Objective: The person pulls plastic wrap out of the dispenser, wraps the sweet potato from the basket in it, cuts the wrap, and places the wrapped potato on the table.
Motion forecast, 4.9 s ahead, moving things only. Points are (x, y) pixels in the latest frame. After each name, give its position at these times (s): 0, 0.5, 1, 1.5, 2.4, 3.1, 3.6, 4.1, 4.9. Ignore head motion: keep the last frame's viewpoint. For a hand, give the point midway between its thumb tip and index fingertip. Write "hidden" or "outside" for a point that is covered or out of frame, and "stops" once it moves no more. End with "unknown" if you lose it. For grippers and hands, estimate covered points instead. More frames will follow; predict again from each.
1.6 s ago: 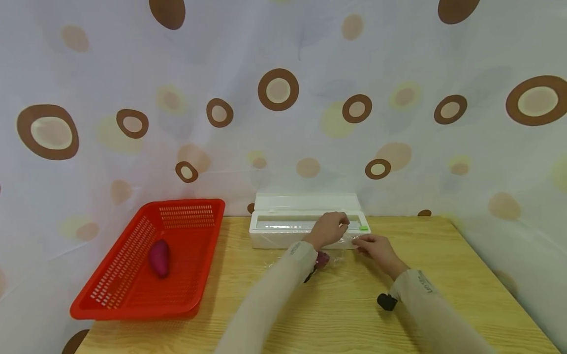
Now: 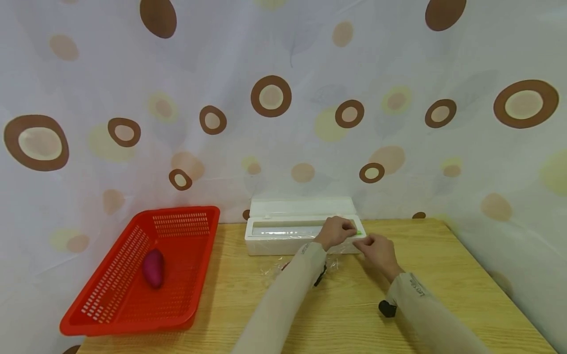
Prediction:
green slide cutter: (359, 232) (359, 232) (358, 233) (352, 233) (342, 232) (338, 233) (308, 232) (248, 233) (249, 233)
left hand: (360, 230) (360, 230) (361, 231) (354, 231) (344, 231) (340, 231) (314, 231) (255, 231) (256, 232)
right hand: (362, 242) (360, 231) (359, 231) (359, 230) (355, 232) stops

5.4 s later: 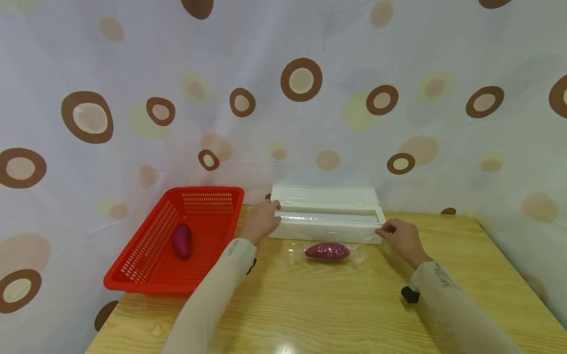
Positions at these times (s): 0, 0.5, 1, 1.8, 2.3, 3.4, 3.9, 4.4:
clear plastic wrap sheet: (326, 241) (340, 244) (340, 247) (326, 259) (328, 260) (325, 255) (323, 252) (325, 247)
left hand: (287, 213) (322, 251) (328, 250) (325, 256) (325, 254) (324, 257) (323, 252) (325, 248)
right hand: (381, 231) (380, 228) (361, 236) (341, 257) (339, 255) (339, 253) (340, 250) (341, 243)

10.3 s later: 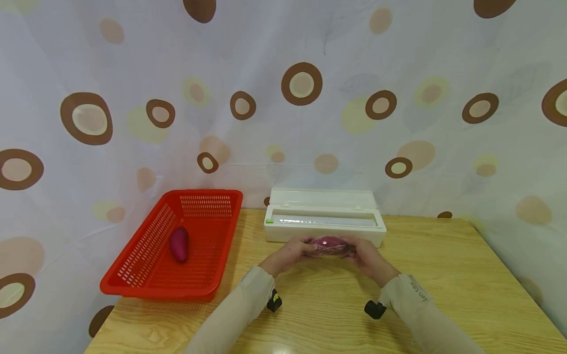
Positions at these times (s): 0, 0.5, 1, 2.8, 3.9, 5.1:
purple sweet potato in plastic wrap: (330, 246) (331, 245) (354, 245) (416, 252) (424, 250) (424, 250)
left hand: (325, 241) (327, 239) (338, 244) (345, 240) (303, 216) (301, 215)
right hand: (345, 235) (348, 235) (372, 234) (435, 237) (354, 218) (355, 215)

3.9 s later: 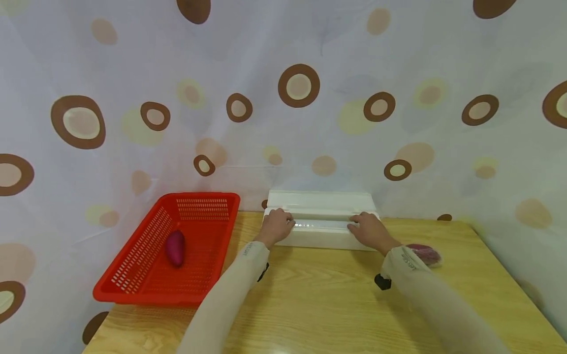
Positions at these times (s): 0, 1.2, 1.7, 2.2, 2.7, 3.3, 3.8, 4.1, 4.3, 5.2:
clear plastic wrap sheet: (321, 225) (321, 223) (318, 221) (319, 221) (321, 220) (319, 221) (320, 219) (320, 216) (319, 215) (321, 211)
left hand: (301, 219) (298, 218) (288, 215) (286, 216) (286, 214) (284, 214) (287, 209) (288, 204) (287, 200) (287, 192)
right hand: (353, 221) (353, 218) (354, 219) (359, 219) (363, 216) (359, 221) (361, 215) (362, 210) (360, 210) (366, 209)

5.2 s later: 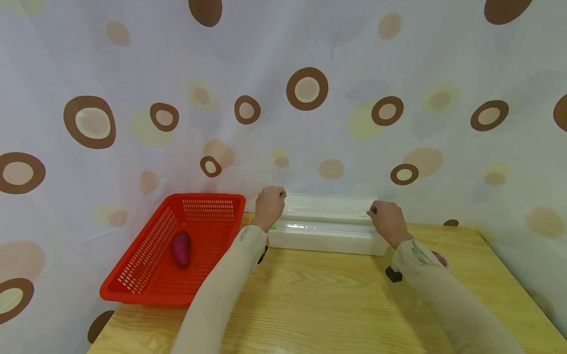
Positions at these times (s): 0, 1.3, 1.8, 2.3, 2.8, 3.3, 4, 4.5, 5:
clear plastic wrap sheet: (327, 213) (327, 205) (328, 199) (329, 193) (331, 188) (333, 185) (337, 186) (346, 214) (346, 262)
left hand: (293, 194) (289, 179) (289, 171) (289, 163) (290, 155) (289, 150) (293, 156) (304, 210) (307, 292)
right hand: (372, 212) (378, 191) (380, 182) (384, 173) (388, 166) (392, 160) (401, 161) (415, 190) (417, 247)

